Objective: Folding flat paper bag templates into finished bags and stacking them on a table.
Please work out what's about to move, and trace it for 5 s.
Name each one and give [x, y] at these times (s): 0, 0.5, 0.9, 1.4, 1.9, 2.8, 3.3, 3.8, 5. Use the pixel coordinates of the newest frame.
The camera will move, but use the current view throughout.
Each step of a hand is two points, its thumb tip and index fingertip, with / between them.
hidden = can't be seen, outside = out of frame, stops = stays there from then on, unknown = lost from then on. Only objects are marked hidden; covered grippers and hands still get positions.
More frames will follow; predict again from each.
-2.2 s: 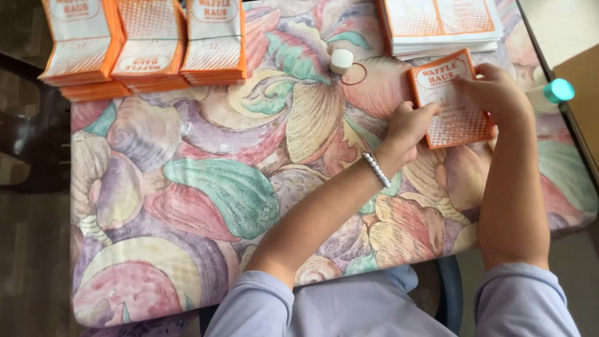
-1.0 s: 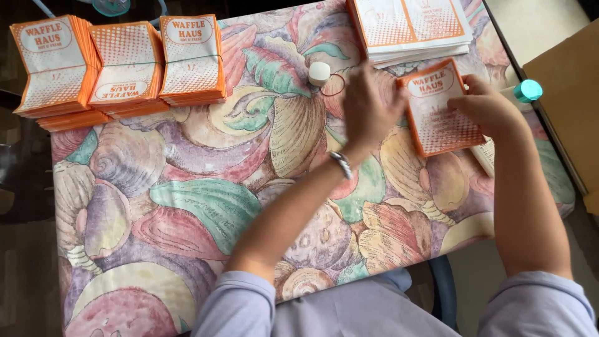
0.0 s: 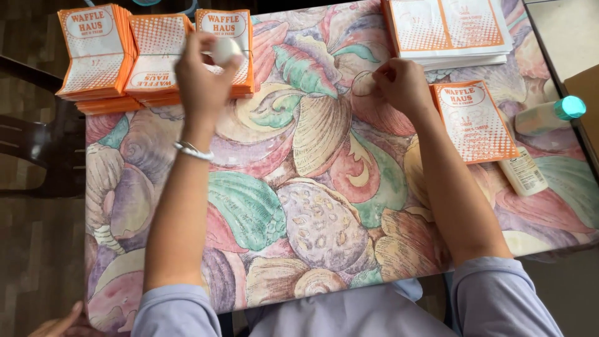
red rubber band: [365, 83] [416, 79] [472, 93] stops
thin batch of flat bag templates: hidden hidden [447, 26] [448, 22] [442, 16] [438, 41] [357, 69] [338, 94] [322, 108]
clear plastic ruler: hidden hidden hidden hidden outside [420, 14] [446, 10] [448, 22] [448, 22]
left hand: [243, 59]/[221, 40] [239, 57]/[215, 30] [284, 87]/[283, 77] [290, 95]/[292, 89] [309, 95]/[304, 90] [397, 68]/[400, 71] [304, 107]/[305, 100] [279, 137]/[266, 110] [281, 130]/[271, 107]
right hand: [379, 74]/[379, 80] [432, 69]/[431, 73] [439, 59]/[447, 42] [428, 50]/[422, 50] [443, 37]/[443, 40] [426, 29]/[424, 9] [445, 3]/outside [361, 92]/[367, 81] [355, 116]/[361, 99]

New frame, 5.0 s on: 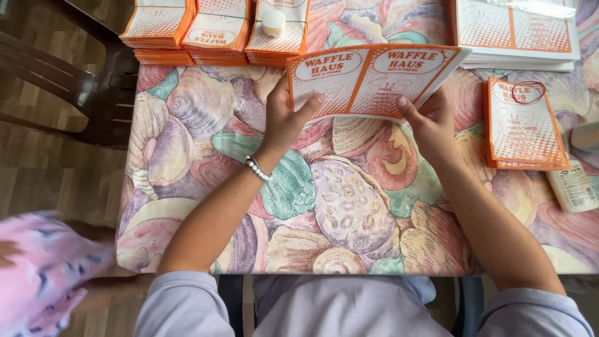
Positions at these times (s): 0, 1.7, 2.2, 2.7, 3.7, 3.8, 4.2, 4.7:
thin batch of flat bag templates: [367, 82] [367, 89] [367, 89] [366, 90] [375, 71] [374, 71] [432, 43] [495, 12]
clear plastic ruler: [526, 7] hidden hidden hidden hidden hidden [546, 23] hidden
left hand: [324, 97]/[317, 74] [329, 99]/[324, 87] [329, 99]/[323, 82] [328, 98]/[324, 86] [350, 79]/[345, 78] [349, 78]/[343, 76] [390, 40]/[388, 25] outside/[449, 2]

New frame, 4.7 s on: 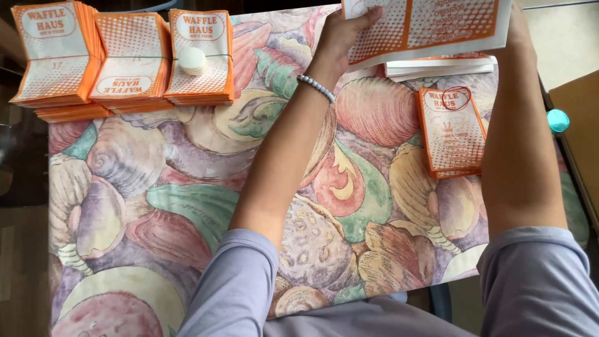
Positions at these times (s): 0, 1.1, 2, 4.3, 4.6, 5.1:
thin batch of flat bag templates: [421, 21] [436, 31] [446, 39] hidden hidden hidden
thick stack of flat bag templates: [440, 64] [440, 64] [454, 30] [445, 26] stops
left hand: [384, 11]/[378, 13] [412, 21]/[395, 24] [409, 27]/[403, 27] [397, 36]/[388, 30] [398, 34]/[387, 28] [422, 16]/[387, 26]
right hand: [519, 35]/[510, 16] [471, 9]/[496, 37] [464, 16]/[481, 32] unknown

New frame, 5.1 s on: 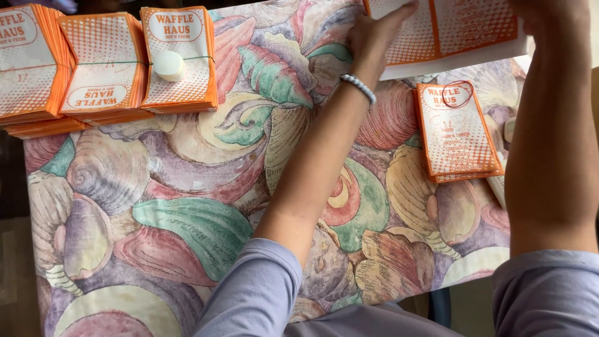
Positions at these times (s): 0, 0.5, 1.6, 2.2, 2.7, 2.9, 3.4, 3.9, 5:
thick stack of flat bag templates: [442, 33] [352, 41] [304, 57] [302, 58] [300, 69] [304, 67] [302, 75] stops
bottle with teal cap: [549, 133] [549, 133] [549, 133] [549, 133] [549, 133] [549, 133] [549, 133] [423, 52] [310, 54]
left hand: [416, 10]/[378, 18] [299, 28]/[288, 8] [273, 66]/[251, 43] [267, 51]/[229, 25] [271, 67]/[262, 63] [276, 62]/[229, 42] [313, 128]/[308, 95] [304, 125]/[303, 97] [458, 139]/[452, 132]

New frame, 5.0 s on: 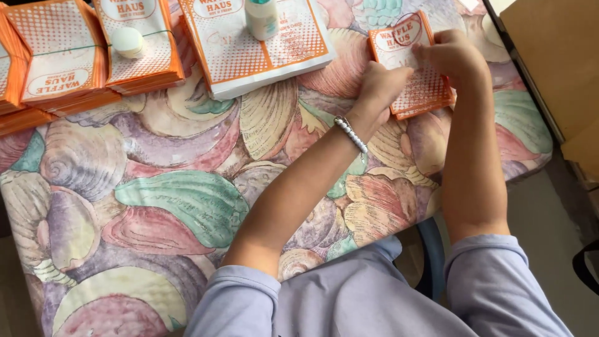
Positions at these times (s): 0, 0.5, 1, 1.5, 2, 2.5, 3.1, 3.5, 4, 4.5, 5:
unbanded stack of folded orange bags: [412, 66] [428, 55] [415, 51] [596, 52] [462, 9] [435, 5] stops
white glue bottle with red tip: [475, 114] [475, 114] [475, 114] [472, 112] [402, 95] [391, 89] [395, 88] [379, 28] [366, 39] stops
left hand: [411, 74]/[406, 71] [404, 84]/[393, 70] [416, 80]/[409, 69] [455, 123]/[491, 80] [386, 107]/[405, 78] [379, 107]/[386, 71] [383, 105]/[385, 67] [308, 85]/[306, 72] [236, 93]/[225, 71] [232, 87]/[229, 81] [235, 84]/[208, 77]
right hand: [416, 53]/[419, 60] [433, 73]/[443, 31] [435, 73]/[440, 51] outside [478, 9]/[473, 6] [458, 9]/[454, 7] [392, 116]/[387, 62] [359, 44]/[370, 17] [258, 75]/[255, 73] [249, 85]/[240, 75] [254, 62]/[256, 62]

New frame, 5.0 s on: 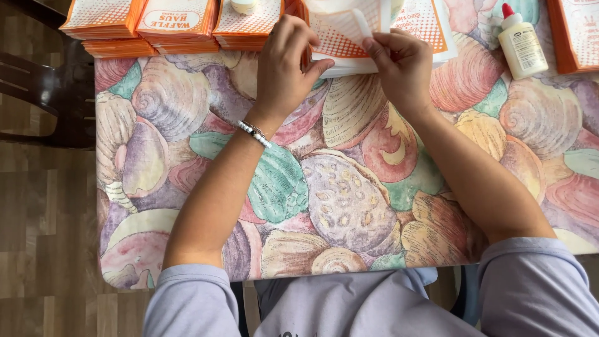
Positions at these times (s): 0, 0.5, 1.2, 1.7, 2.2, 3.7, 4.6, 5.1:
bottle with teal cap: [395, 7] [395, 7] [392, 21] [390, 32] hidden [398, 41] stops
thin batch of flat bag templates: [365, 21] [363, 22] [358, 18] [376, 52] [393, 83] [423, 97] [413, 99] [420, 112]
left hand: [339, 61]/[315, 46] [337, 46]/[331, 50] [338, 38]/[328, 41] unknown

